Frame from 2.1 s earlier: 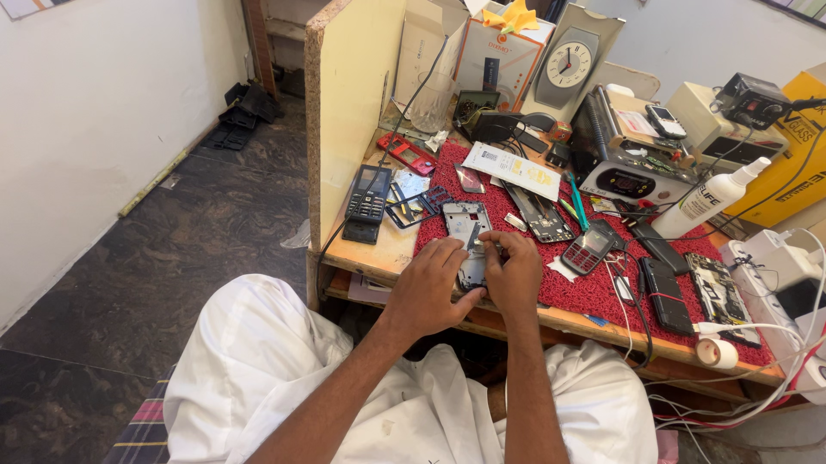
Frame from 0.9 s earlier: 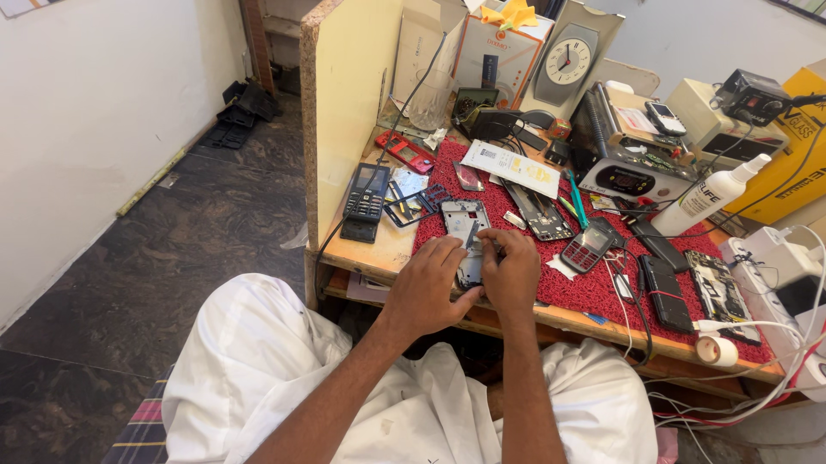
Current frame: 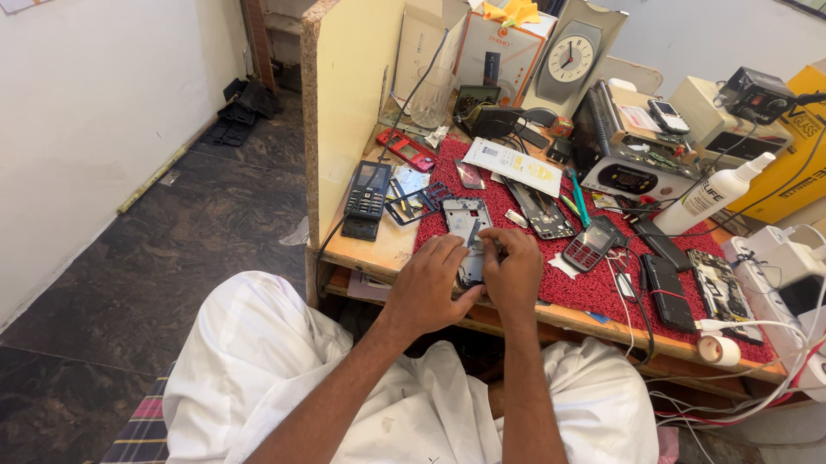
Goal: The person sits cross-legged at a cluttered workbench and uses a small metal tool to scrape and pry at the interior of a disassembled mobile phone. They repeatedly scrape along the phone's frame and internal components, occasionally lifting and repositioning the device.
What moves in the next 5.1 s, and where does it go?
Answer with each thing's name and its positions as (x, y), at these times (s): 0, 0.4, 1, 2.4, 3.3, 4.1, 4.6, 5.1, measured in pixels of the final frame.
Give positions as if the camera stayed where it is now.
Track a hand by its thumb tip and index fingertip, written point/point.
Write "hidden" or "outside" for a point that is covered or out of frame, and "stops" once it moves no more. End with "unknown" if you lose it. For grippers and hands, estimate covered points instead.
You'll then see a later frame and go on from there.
disassembled silver smartphone frame: (471, 241) (472, 242) (476, 261) (482, 221) stops
small metal scraping tool: (494, 244) (495, 247) hidden (496, 220) (493, 220) (483, 230) stops
left hand: (473, 293)/(461, 251) (485, 297)/(473, 253) (481, 307)/(467, 260) (488, 232)/(476, 215) (466, 220)/(458, 207) (476, 234)/(476, 223) (477, 237)/(476, 231) (470, 228)/(466, 223)
right hand: (484, 240)/(481, 236) (487, 246)/(485, 243) (488, 264)/(491, 263) (500, 229)/(499, 213) (496, 225)/(496, 218) (488, 238)/(490, 230) (490, 237)/(490, 230) (481, 240)/(486, 233)

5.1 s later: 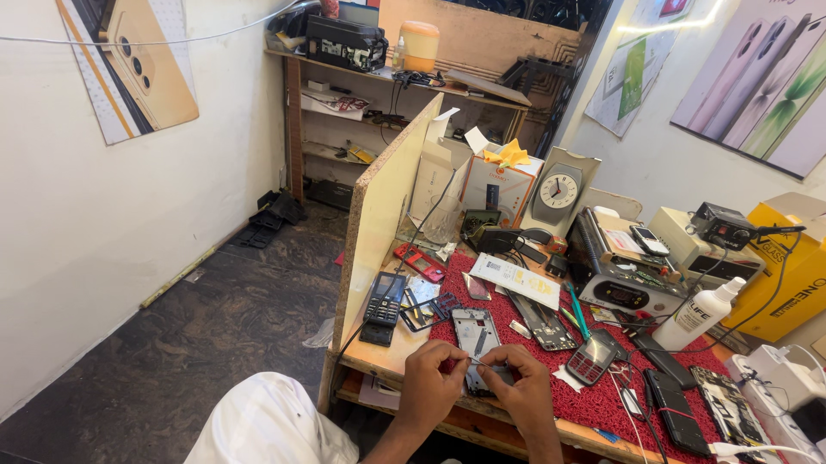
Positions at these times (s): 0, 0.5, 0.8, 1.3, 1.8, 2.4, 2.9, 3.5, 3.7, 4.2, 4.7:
disassembled silver smartphone frame: (479, 351) (479, 351) (479, 351) (479, 351) (479, 351) (479, 351) (479, 351) (479, 351) (479, 351) (483, 367) (481, 365)
small metal scraping tool: (480, 363) (477, 364) (476, 361) (479, 360) (476, 360) (478, 363) (480, 363) (492, 357) (501, 359) (515, 367) (505, 371)
left hand: (466, 360)/(463, 355) (465, 364)/(461, 359) (465, 364)/(459, 364) (469, 364)/(463, 357) (465, 361)/(461, 358) (466, 362)/(460, 360) (464, 369)/(459, 367) (463, 371)/(462, 357) (469, 374)/(468, 363) (499, 416)/(473, 365) (495, 420)/(472, 371)
right hand: (479, 371)/(484, 364) (478, 377)/(482, 367) (480, 370)/(483, 366) (482, 369)/(485, 363) (480, 368)/(483, 363) (481, 372)/(484, 367) (483, 372)/(485, 367) (490, 368)/(493, 354) (498, 363)/(499, 351) (505, 361)/(502, 356) (496, 369)/(496, 360)

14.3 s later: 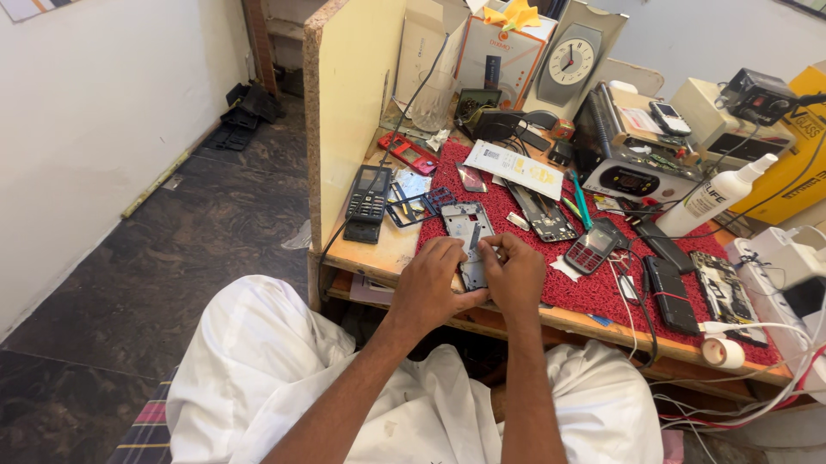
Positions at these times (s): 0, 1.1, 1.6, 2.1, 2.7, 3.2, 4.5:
right hand: (480, 246)/(485, 246) (479, 247)/(484, 246) (479, 248)/(483, 246) (479, 249)/(486, 247) (489, 240)/(492, 239) (487, 241)/(490, 237) (492, 257)/(486, 249)

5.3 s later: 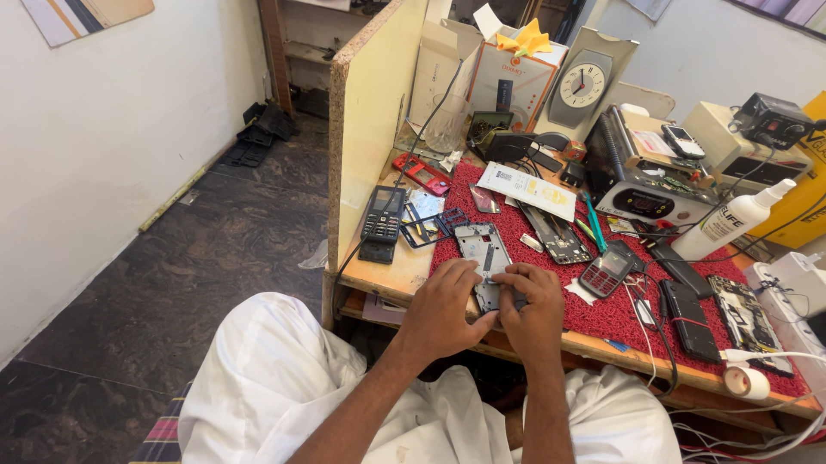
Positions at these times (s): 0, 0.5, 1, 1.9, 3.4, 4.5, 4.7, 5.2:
left hand: (492, 317)/(477, 279) (493, 288)/(481, 272) (490, 283)/(478, 244) (484, 283)/(478, 248) (488, 284)/(481, 257) stops

